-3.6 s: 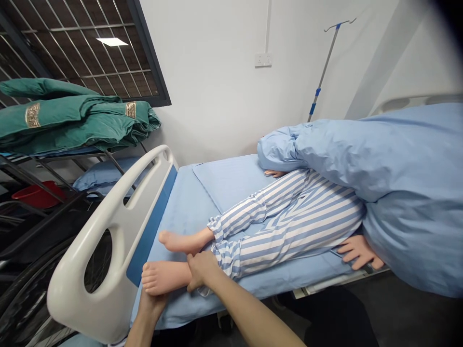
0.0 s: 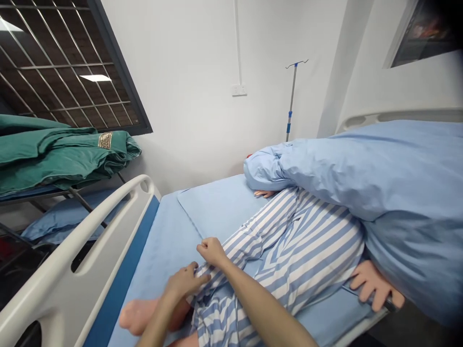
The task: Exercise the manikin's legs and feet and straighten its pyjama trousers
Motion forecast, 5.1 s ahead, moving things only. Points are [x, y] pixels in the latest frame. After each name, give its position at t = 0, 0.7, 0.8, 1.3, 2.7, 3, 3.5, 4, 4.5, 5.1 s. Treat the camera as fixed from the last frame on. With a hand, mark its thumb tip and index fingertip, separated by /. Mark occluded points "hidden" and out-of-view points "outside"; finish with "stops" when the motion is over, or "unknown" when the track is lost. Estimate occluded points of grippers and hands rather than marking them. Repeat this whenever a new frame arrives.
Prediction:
left hand: [203, 271]/[197, 265] [205, 256]/[206, 264] [205, 250]/[205, 260] [218, 234]/[221, 238] [233, 222]/[236, 229] [233, 213]/[239, 223] [244, 215]/[244, 218] [244, 212]/[247, 220] [253, 211]/[254, 214] [250, 207]/[255, 214]
right hand: [201, 246]/[205, 252] [214, 229]/[219, 237] [218, 227]/[224, 235] [221, 221]/[222, 235] [237, 209]/[241, 219] [242, 208]/[245, 219] [242, 207]/[242, 216] [248, 207]/[249, 216] [253, 202]/[256, 210] [260, 199]/[263, 207]

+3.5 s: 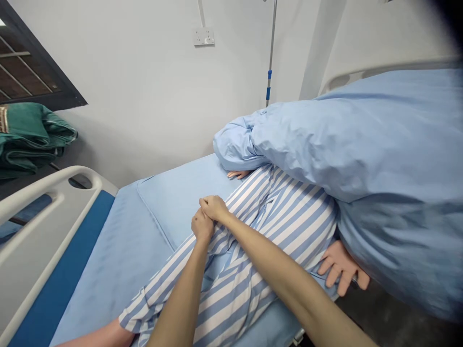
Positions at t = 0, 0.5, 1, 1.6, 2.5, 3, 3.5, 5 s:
left hand: [205, 210]/[208, 213] [206, 207]/[211, 214] [218, 203]/[220, 206] [212, 200]/[220, 206] [212, 204]/[216, 211] [134, 269]/[134, 285] [132, 274]/[139, 282] [143, 257]/[150, 266]
right hand: [202, 201]/[205, 211] [210, 201]/[213, 210] [213, 194]/[218, 204] [224, 188]/[228, 198] [232, 189]/[234, 197] [233, 191]/[235, 198] [122, 279]/[130, 291] [151, 250]/[153, 262]

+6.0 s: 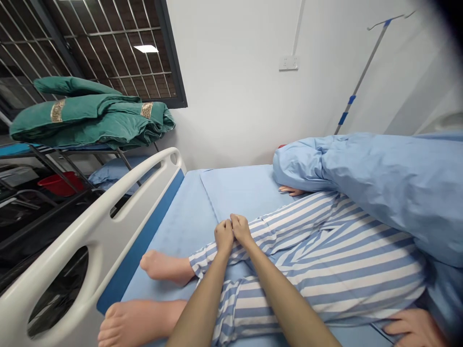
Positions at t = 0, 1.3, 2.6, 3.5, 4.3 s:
blue and white striped pyjama trousers: [293, 262] [293, 259] [301, 262] [302, 258] [294, 276]
left hand: [228, 220]/[231, 229] [249, 213]/[251, 222] [272, 211]/[273, 220] [267, 231]/[264, 239] [191, 272]/[194, 285]
right hand: [232, 216]/[232, 226] [253, 205]/[256, 214] [300, 190]/[299, 200] [289, 196]/[291, 207] [195, 260]/[199, 274]

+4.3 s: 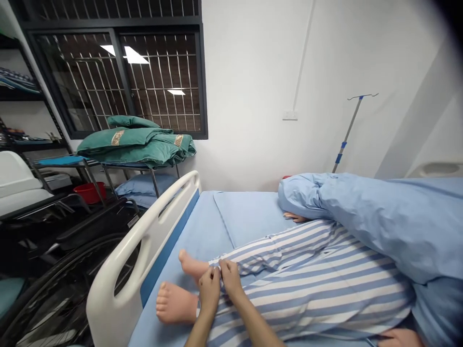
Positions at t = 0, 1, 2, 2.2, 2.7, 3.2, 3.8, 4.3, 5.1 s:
blue and white striped pyjama trousers: [297, 275] [286, 276] [293, 270] [303, 268] [304, 274] [306, 272] [304, 269] [294, 274] [300, 277]
left hand: [217, 266]/[219, 278] [230, 274]/[229, 288] unknown
right hand: [221, 257]/[223, 269] [245, 264]/[252, 278] [278, 264]/[284, 279] [285, 259]/[288, 273] [302, 260]/[311, 275] [308, 259]/[311, 274] [319, 262]/[327, 277] [324, 258]/[328, 272] [349, 257]/[358, 272]

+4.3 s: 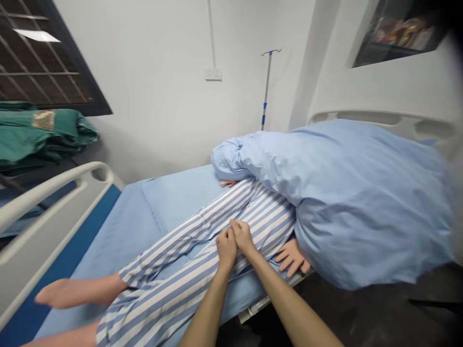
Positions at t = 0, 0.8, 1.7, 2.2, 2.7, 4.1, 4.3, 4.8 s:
left hand: [230, 229]/[233, 240] [207, 239]/[202, 252] [124, 292]/[132, 293] [117, 279]/[118, 293] [132, 278]/[140, 286] [170, 260]/[171, 274] [183, 244]/[183, 258] [200, 242]/[201, 255]
right hand: [232, 221]/[237, 231] [254, 210]/[261, 220] [106, 290]/[117, 302] [127, 280]/[130, 296] [136, 269]/[137, 286] [190, 244]/[197, 256] [198, 238]/[201, 252] [204, 235]/[208, 245]

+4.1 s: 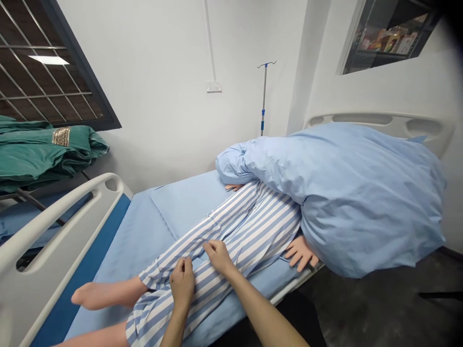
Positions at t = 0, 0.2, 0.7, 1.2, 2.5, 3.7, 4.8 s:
blue and white striped pyjama trousers: [221, 251] [221, 246] [222, 244] [227, 247] [232, 243] [217, 251] [220, 252]
left hand: [189, 257]/[190, 269] [201, 241]/[202, 254] [215, 240]/[216, 251] [223, 235]/[223, 246] [188, 260]/[186, 272] [156, 275]/[164, 281] [194, 258]/[196, 270]
right hand: [206, 242]/[213, 253] [213, 235]/[217, 248] [218, 232]/[223, 242] [233, 227]/[240, 237] [254, 215]/[263, 221] [156, 276]/[161, 290] [196, 248]/[200, 262]

